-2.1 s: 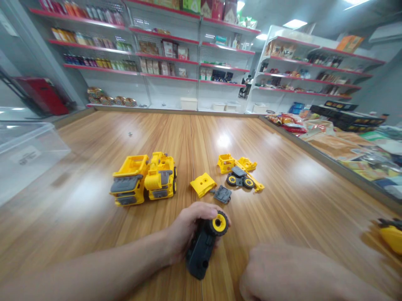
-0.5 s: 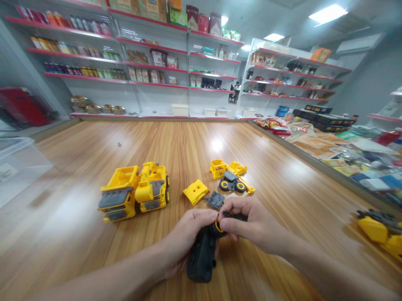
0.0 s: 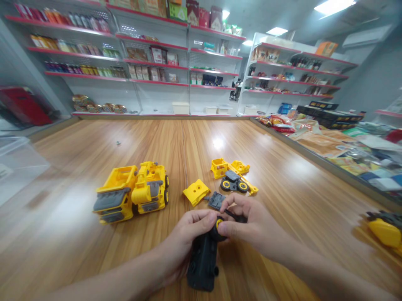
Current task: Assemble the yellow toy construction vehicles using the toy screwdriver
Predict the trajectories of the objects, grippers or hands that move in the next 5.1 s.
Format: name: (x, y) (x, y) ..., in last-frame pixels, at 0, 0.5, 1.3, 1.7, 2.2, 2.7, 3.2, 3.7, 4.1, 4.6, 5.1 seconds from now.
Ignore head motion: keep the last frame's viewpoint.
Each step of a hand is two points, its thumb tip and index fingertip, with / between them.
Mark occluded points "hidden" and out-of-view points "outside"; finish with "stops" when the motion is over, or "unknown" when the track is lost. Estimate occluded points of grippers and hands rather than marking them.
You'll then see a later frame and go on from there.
black toy vehicle chassis: (203, 260) (200, 256) (209, 256) (210, 260) (208, 259) (211, 262) (212, 261) (215, 259) (213, 259) (213, 261) (211, 257)
black toy screwdriver: (237, 217) (247, 221) (243, 227) (244, 226) (243, 229) (244, 232) (244, 232) (243, 232) (243, 233) (245, 232) (247, 232)
black wheel with yellow hub: (220, 227) (219, 224) (223, 227) (224, 229) (222, 229) (225, 233) stops
left hand: (218, 213)/(226, 225) (216, 209)/(226, 215) (226, 215)/(231, 223) (228, 219)/(232, 225) (225, 217)/(233, 226) (226, 223)/(230, 225) (227, 223)/(229, 226) (229, 241)/(229, 224) (229, 233)/(229, 223) (230, 235)/(229, 225) (224, 243)/(229, 225)
right hand: (219, 225)/(224, 216) (233, 224)/(228, 223) (236, 230)/(232, 230) (235, 230)/(234, 232) (235, 232)/(227, 230) (239, 235)/(235, 236) (239, 232)/(239, 238) (237, 233)/(243, 242) (238, 234)/(242, 241) (239, 237)/(244, 247) (234, 237)/(247, 249)

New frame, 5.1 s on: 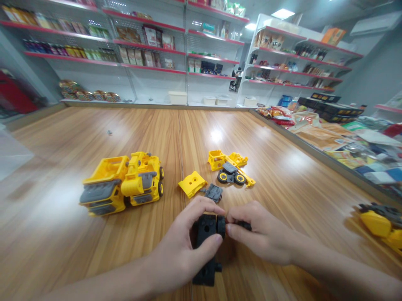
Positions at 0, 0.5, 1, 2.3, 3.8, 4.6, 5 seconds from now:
black toy vehicle chassis: (205, 250) (206, 250) (206, 244) (227, 262) (221, 244) (219, 245) (220, 249)
black toy screwdriver: (242, 225) (242, 225) (241, 219) (248, 188) (259, 212) (250, 209) (252, 215)
black wheel with yellow hub: (221, 227) (221, 228) (222, 223) (226, 233) hidden hidden hidden
black wheel with yellow hub: (240, 179) (240, 179) (240, 179) (237, 187) (233, 211) (226, 211) (227, 215)
left hand: (219, 235)/(224, 218) (219, 236)/(225, 221) (215, 231)/(219, 212) (211, 248)/(231, 214) (236, 282)/(233, 207) (236, 286)/(232, 201) (231, 285)/(228, 200)
right hand: (229, 229)/(242, 241) (228, 229)/(241, 239) (226, 223)/(240, 236) (239, 191)/(240, 189) (239, 224)/(232, 212) (233, 220)/(226, 210) (232, 229)/(227, 216)

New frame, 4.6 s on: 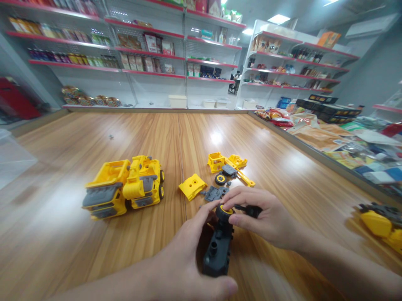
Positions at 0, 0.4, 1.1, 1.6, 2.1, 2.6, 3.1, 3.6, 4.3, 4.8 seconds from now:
black toy vehicle chassis: (219, 246) (220, 250) (220, 251) (219, 241) (219, 240) (220, 243) (222, 250) (224, 254) stops
black toy screwdriver: (249, 210) (251, 216) (250, 218) (247, 210) (244, 213) (250, 211) (252, 194) (254, 196) (250, 207) (243, 213)
black wheel with yellow hub: (225, 212) (227, 216) (228, 219) (225, 214) (222, 214) (223, 213) (229, 219) (232, 223) stops
small gray screw: hidden hidden hidden hidden hidden (224, 213) (228, 218) (231, 222) stops
left hand: (236, 287)/(231, 203) (232, 287)/(227, 202) (231, 283)/(234, 218) (234, 276)/(229, 226) (235, 274)/(226, 233) (232, 276)/(224, 201) (227, 282)/(231, 208) (227, 285)/(234, 209) (227, 286)/(234, 207) (227, 289)/(233, 209)
right hand: (232, 222)/(225, 212) (232, 231)/(227, 217) (232, 233)/(226, 217) (232, 217)/(220, 208) (230, 219)/(218, 210) (237, 210)/(222, 201) (246, 200)/(245, 195) (248, 204)/(245, 198) (261, 218)/(243, 187) (246, 225)/(236, 199)

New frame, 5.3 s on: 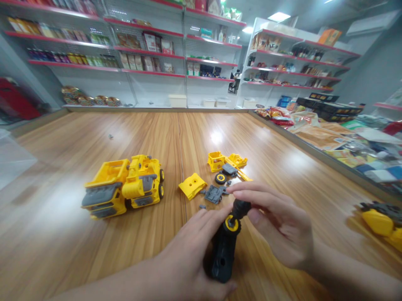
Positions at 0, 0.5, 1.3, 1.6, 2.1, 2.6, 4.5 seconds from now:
left hand: (228, 289)/(233, 206) outside/(235, 210) (219, 244)/(228, 218) (221, 249)/(233, 220) (221, 246)/(232, 224) (222, 245)/(229, 224) unknown
right hand: (249, 217)/(238, 201) (249, 222)/(239, 204) (254, 223)/(241, 208) (249, 222)/(240, 204) (249, 219)/(241, 204) (248, 221)/(241, 204) (244, 223)/(230, 207)

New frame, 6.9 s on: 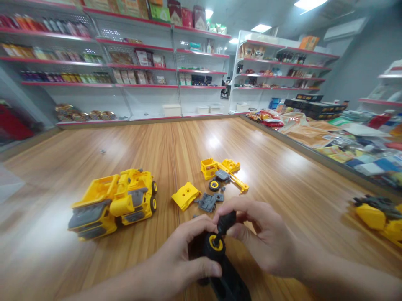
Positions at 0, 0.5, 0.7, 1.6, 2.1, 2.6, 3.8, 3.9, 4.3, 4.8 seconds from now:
black toy vehicle chassis: (223, 277) (198, 252) (197, 258) (196, 270) (201, 279) (212, 288) (198, 236) (199, 238) (193, 224) (193, 235)
black toy screwdriver: (225, 223) (228, 213) (226, 226) (234, 239) (232, 222) (233, 209) hidden hidden (241, 198) (238, 218)
black wheel with yellow hub: hidden hidden hidden hidden (183, 271) hidden hidden hidden hidden (177, 255)
black wheel with yellow hub: (215, 244) (205, 222) (205, 228) (210, 239) (213, 259) hidden (204, 260) (205, 262) (195, 244) (209, 249)
black wheel with yellow hub: (214, 185) (214, 185) (214, 185) (214, 185) (214, 185) (214, 185) (219, 190) (219, 192) (218, 190) (209, 210)
small gray screw: hidden hidden hidden hidden hidden hidden hidden hidden (198, 245) (213, 248)
left hand: (223, 272)/(224, 240) (207, 229)/(208, 213) (213, 238)/(213, 223) (217, 252)/(219, 232) (203, 226)/(212, 220) outside (200, 215)/(211, 220) (202, 218)/(210, 219) (194, 206)/(208, 208) (197, 218)/(210, 210)
right hand: (232, 227)/(222, 215) (229, 218)/(222, 214) (224, 230)/(219, 233) (222, 245)/(237, 258) (219, 222)/(229, 240) (228, 207)/(219, 195) (225, 197)/(220, 191) (225, 197)/(222, 193) (226, 200)/(224, 195) (219, 222)/(219, 219)

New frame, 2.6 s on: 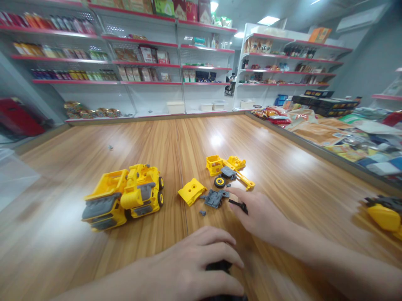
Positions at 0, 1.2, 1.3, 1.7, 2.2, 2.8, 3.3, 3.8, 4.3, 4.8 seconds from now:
black toy vehicle chassis: (220, 280) (206, 230) (206, 232) (199, 219) (201, 229) (194, 242) (193, 247) (193, 246) (194, 247) (191, 257)
black toy screwdriver: (239, 206) hidden hidden (249, 194) (246, 214) (252, 191) (267, 173) (295, 164) (258, 183) (244, 232)
black wheel with yellow hub: hidden hidden hidden hidden (187, 247) (181, 258) (179, 262) (179, 262) (180, 263) hidden
black wheel with yellow hub: hidden (213, 253) (213, 256) (202, 238) (217, 244) (210, 259) (210, 266) (210, 266) (211, 266) (207, 280)
black wheel with yellow hub: (219, 182) (224, 187) (225, 188) (225, 186) (217, 205) (213, 218) (214, 222) (215, 222) (215, 223) (214, 231)
small gray screw: hidden hidden hidden (205, 239) (220, 243) (213, 259) (213, 266) (212, 266) (214, 266) (210, 281)
small gray screw: hidden hidden hidden hidden hidden hidden hidden (284, 178) (241, 187) hidden
left hand: outside (208, 210)/(217, 215) (210, 213)/(217, 214) (201, 201)/(214, 204) (204, 213)/(217, 205) (213, 217)/(214, 214) (214, 224)/(216, 219) (215, 223)/(216, 218) (215, 224)/(219, 221) (215, 231)/(220, 236)
right hand: (234, 203)/(225, 191) (231, 193)/(226, 188) (231, 193)/(228, 189) (233, 196)/(231, 191) (227, 218)/(226, 215) (239, 191)/(238, 194) (261, 173)/(265, 180) (281, 166)/(290, 174) (242, 187)/(242, 189) (224, 235)/(222, 243)

